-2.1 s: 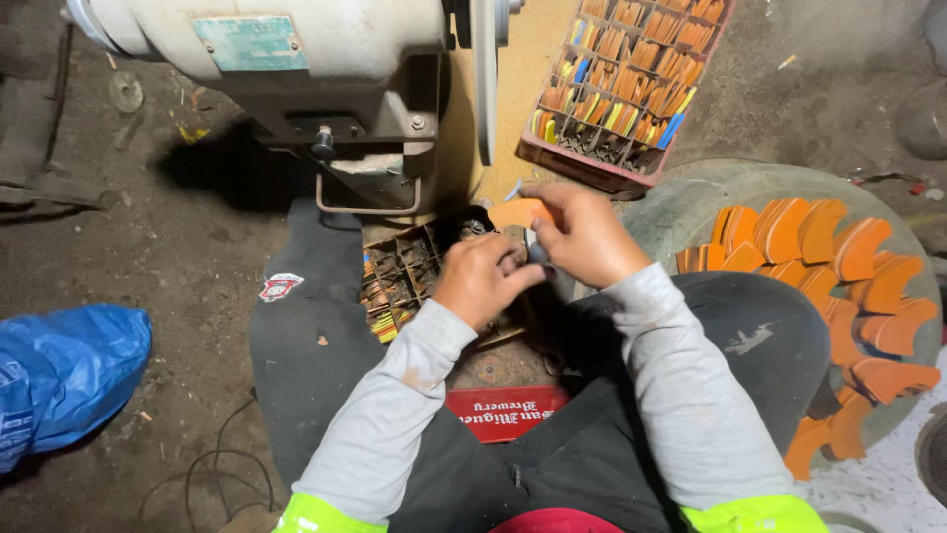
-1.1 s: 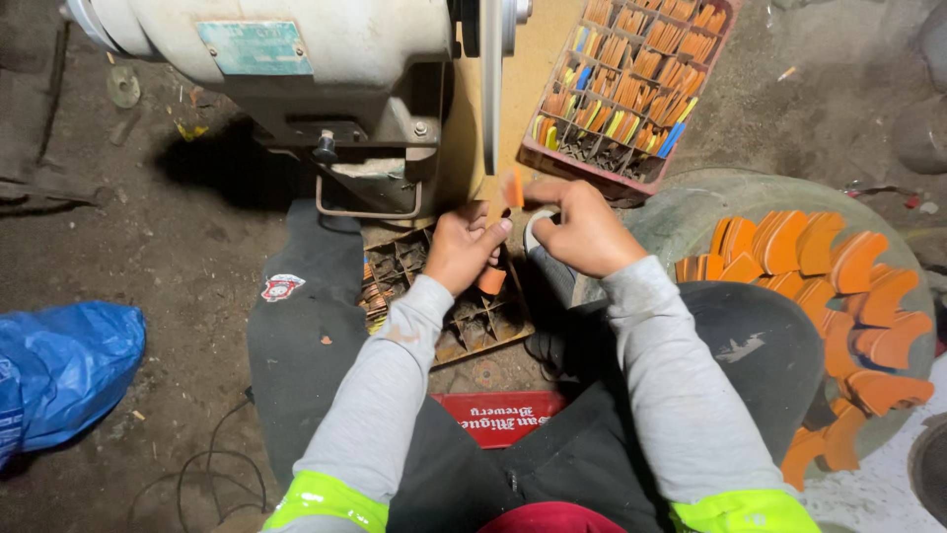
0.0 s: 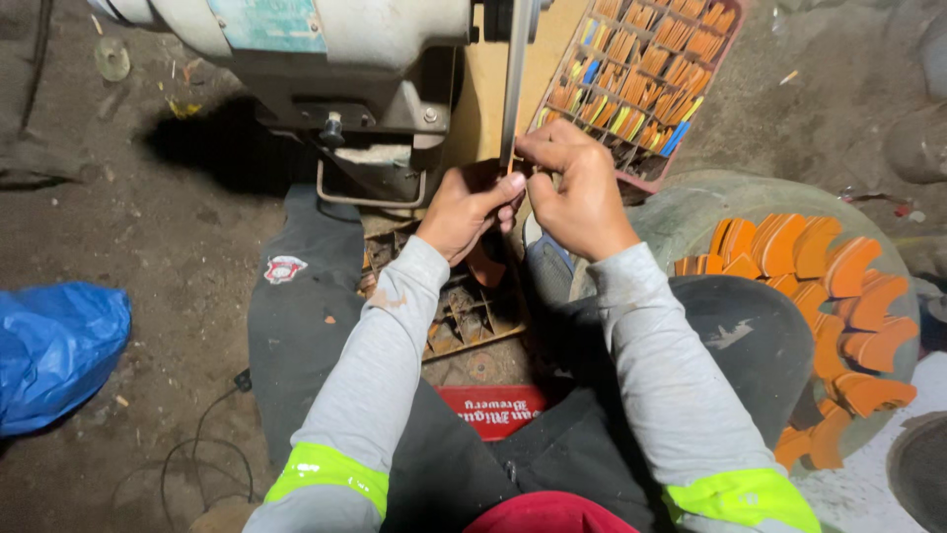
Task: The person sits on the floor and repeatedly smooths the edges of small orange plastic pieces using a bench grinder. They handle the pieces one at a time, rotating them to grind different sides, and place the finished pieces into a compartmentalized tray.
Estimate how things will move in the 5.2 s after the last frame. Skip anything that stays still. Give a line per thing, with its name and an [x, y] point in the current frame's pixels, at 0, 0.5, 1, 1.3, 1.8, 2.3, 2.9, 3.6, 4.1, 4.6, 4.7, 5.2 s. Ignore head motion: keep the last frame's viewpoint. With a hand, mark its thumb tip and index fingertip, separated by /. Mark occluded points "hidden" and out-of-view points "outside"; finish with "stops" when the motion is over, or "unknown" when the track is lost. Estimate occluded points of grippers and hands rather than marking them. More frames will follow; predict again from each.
curved orange plastic piece: [512, 157] [492, 233] [467, 304] [472, 298] hidden hidden [488, 291] [488, 291] hidden hidden hidden hidden
curved orange plastic piece: hidden hidden [476, 252] [476, 252] [492, 234] [527, 234] [520, 141] [516, 145] [518, 168] [529, 197] [527, 189] [519, 143]
left hand: [519, 180]/[517, 187] [481, 260]/[472, 235] [438, 306]/[453, 291] [447, 295]/[457, 285] [443, 267]/[439, 250] [518, 277]/[533, 270] [528, 193]/[529, 185] [525, 194]/[528, 188] [527, 218]/[529, 202] [512, 236]/[508, 210] [521, 232]/[509, 206] [526, 196]/[528, 189]
right hand: [542, 174]/[519, 141] [530, 237]/[527, 244] [491, 287]/[495, 253] [493, 294]/[493, 257] [498, 252]/[502, 232] [551, 203]/[546, 192] [552, 173]/[528, 128] [552, 175]/[528, 138] [549, 185]/[534, 157] [559, 213]/[546, 196] [557, 199]/[545, 176] [554, 180]/[528, 130]

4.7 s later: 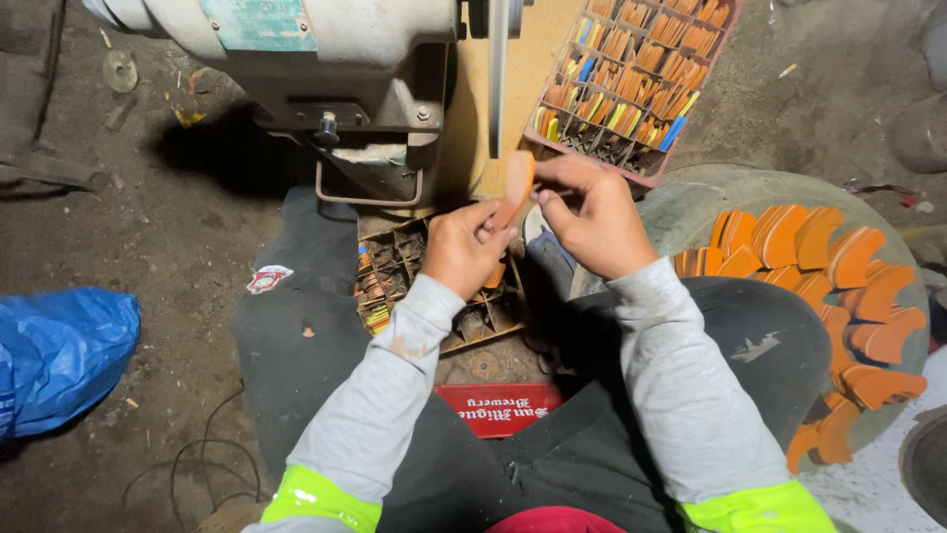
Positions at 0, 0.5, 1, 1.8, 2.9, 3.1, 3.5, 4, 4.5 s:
curved orange plastic piece: [515, 188] [504, 142] [525, 205] [507, 131] [504, 205] [502, 184] [496, 187] [504, 196] [495, 192]
left hand: [510, 231]/[498, 205] [512, 195]/[515, 188] [506, 248]/[473, 248] [511, 178]/[516, 185] [509, 237]/[505, 206] [508, 221]/[514, 197] [502, 226]/[511, 214] [510, 240]/[508, 216] [505, 231]/[510, 220]
right hand: [543, 198]/[530, 175] [539, 179]/[511, 129] [549, 212]/[551, 205] [540, 162]/[513, 131] [537, 224]/[507, 201] [533, 199]/[510, 171] [529, 221]/[502, 184] [528, 224]/[508, 199] [535, 219]/[502, 189]

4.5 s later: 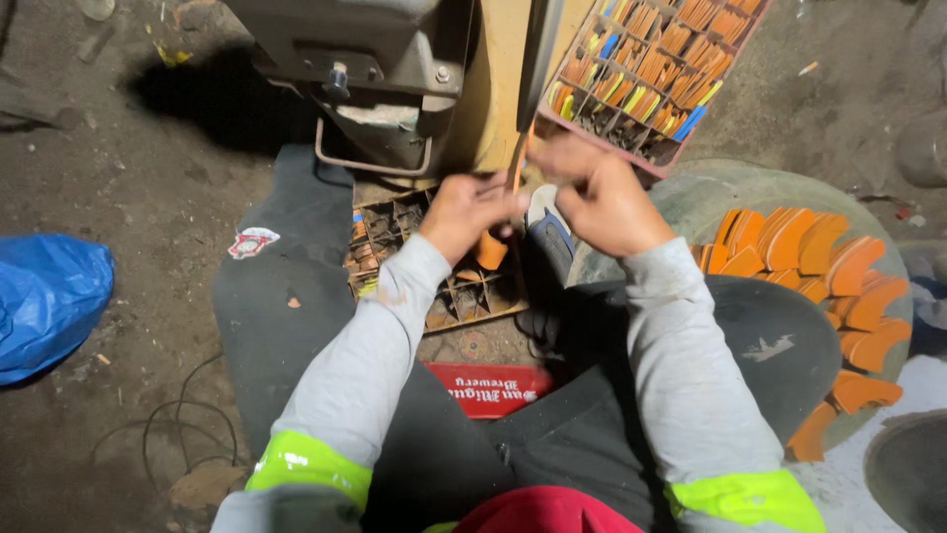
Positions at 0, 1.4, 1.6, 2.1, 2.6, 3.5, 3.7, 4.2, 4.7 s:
curved orange plastic piece: hidden hidden hidden [462, 233] [477, 241] [438, 229] [440, 237] stops
curved orange plastic piece: [519, 160] [614, 122] [593, 141] [486, 209] [491, 224] [441, 228] [443, 236] stops
left hand: [526, 202]/[530, 191] [459, 267]/[473, 262] [454, 267]/[463, 261] [436, 227]/[444, 218] [473, 266]/[471, 231] [425, 206]/[436, 183] [425, 206]/[442, 196] [437, 219]/[427, 200] [435, 220]/[427, 201]
right hand: [561, 191]/[529, 156] [610, 144]/[627, 128] [594, 162]/[604, 143] [495, 208]/[499, 204] [503, 220]/[508, 199] [445, 271]/[454, 243] [446, 276]/[454, 245] [513, 212]/[530, 176] [519, 220]/[532, 200]

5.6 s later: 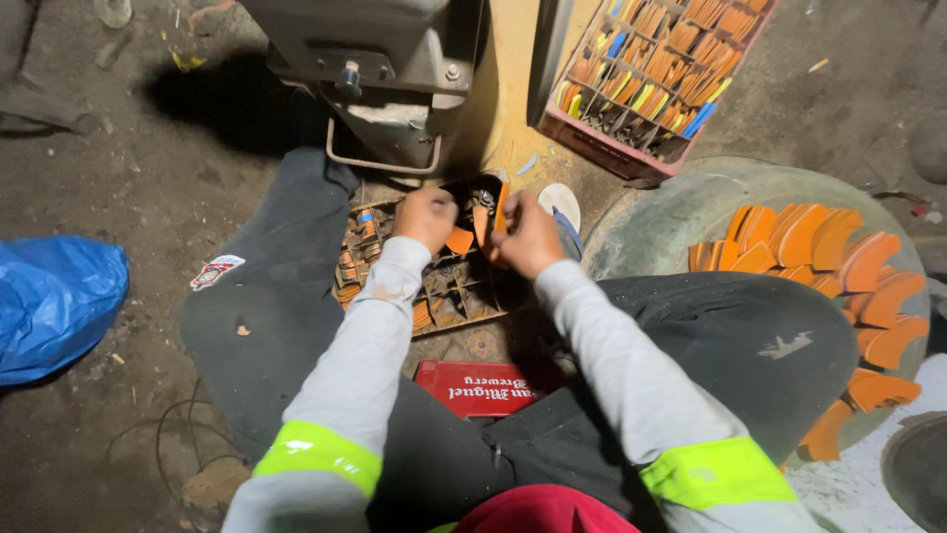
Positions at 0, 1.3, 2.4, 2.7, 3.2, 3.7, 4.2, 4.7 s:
curved orange plastic piece: [500, 209] [540, 155] [556, 113] [558, 103] [559, 180] [563, 106] [547, 143] [549, 115]
left hand: [456, 204]/[450, 195] [543, 203]/[528, 162] [557, 168]/[561, 144] [560, 151]/[563, 134] [584, 247]/[549, 227] [566, 152]/[573, 149] [552, 168]/[551, 164] [554, 143]/[559, 138]
right hand: [494, 237]/[505, 208] [586, 182]/[562, 144] [589, 144]/[573, 104] [591, 136]/[573, 93] [591, 184]/[578, 156] [599, 122]/[584, 93] [583, 167]/[558, 145] [584, 136]/[565, 101]

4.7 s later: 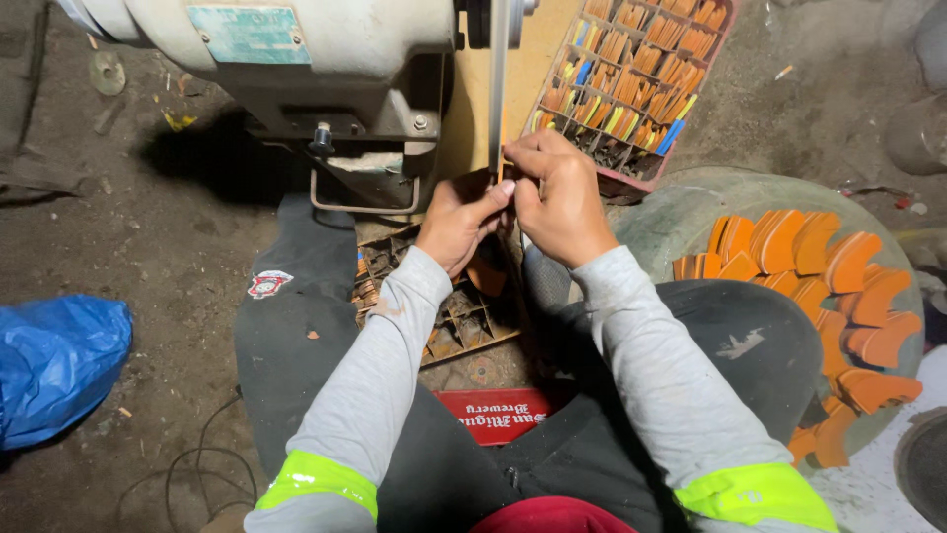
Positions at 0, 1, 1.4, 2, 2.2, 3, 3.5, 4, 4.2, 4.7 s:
curved orange plastic piece: [500, 160] [486, 218] [476, 209] [427, 237] [434, 238] [409, 253] [400, 243] [427, 240] stops
left hand: [507, 186]/[512, 179] [482, 232]/[467, 215] [467, 225]/[445, 208] [440, 243]/[420, 238] [444, 244]/[425, 235] [394, 237]/[398, 235] [425, 248]/[406, 251] [441, 246]/[424, 244] [443, 245]/[425, 247] [435, 247]/[420, 241]
right hand: [530, 179]/[509, 149] [530, 226]/[518, 223] [501, 219]/[511, 214] [488, 281]/[493, 253] [487, 286]/[494, 254] [484, 284]/[495, 251] [485, 272]/[498, 250] stops

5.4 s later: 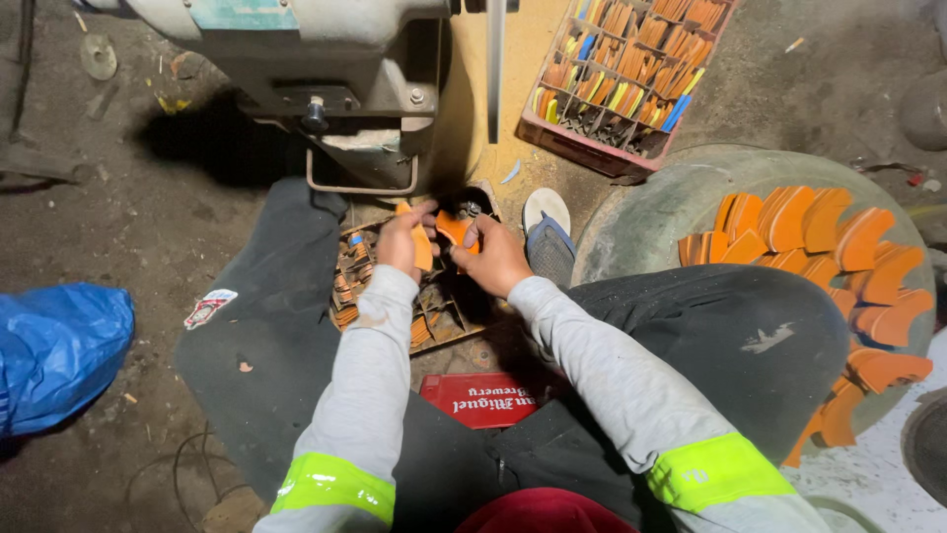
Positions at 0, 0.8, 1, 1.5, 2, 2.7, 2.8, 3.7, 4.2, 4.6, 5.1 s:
curved orange plastic piece: [419, 238] [444, 241] [431, 236] [438, 240] [443, 252] hidden hidden hidden hidden hidden hidden
curved orange plastic piece: [474, 235] [474, 235] [474, 235] [474, 235] [465, 234] [534, 187] [529, 147] [524, 125] [530, 174] [518, 144] [520, 127]
left hand: [419, 214]/[437, 202] [430, 226]/[434, 213] [416, 222]/[414, 211] [427, 228]/[412, 215] [428, 218]/[425, 204] [520, 231]/[528, 211] [516, 197]/[521, 181] [517, 184]/[523, 179] [518, 219]/[510, 190] [516, 188]/[523, 174] [517, 170]/[524, 161]
right hand: [458, 252]/[476, 246] [470, 247]/[472, 211] [498, 233]/[503, 204] [488, 273]/[484, 248] [474, 259]/[483, 234] [538, 173]/[554, 147] [529, 153]/[531, 132] [535, 155]/[524, 126] [550, 187]/[534, 163] [544, 165]/[522, 126] [541, 152]/[517, 108]

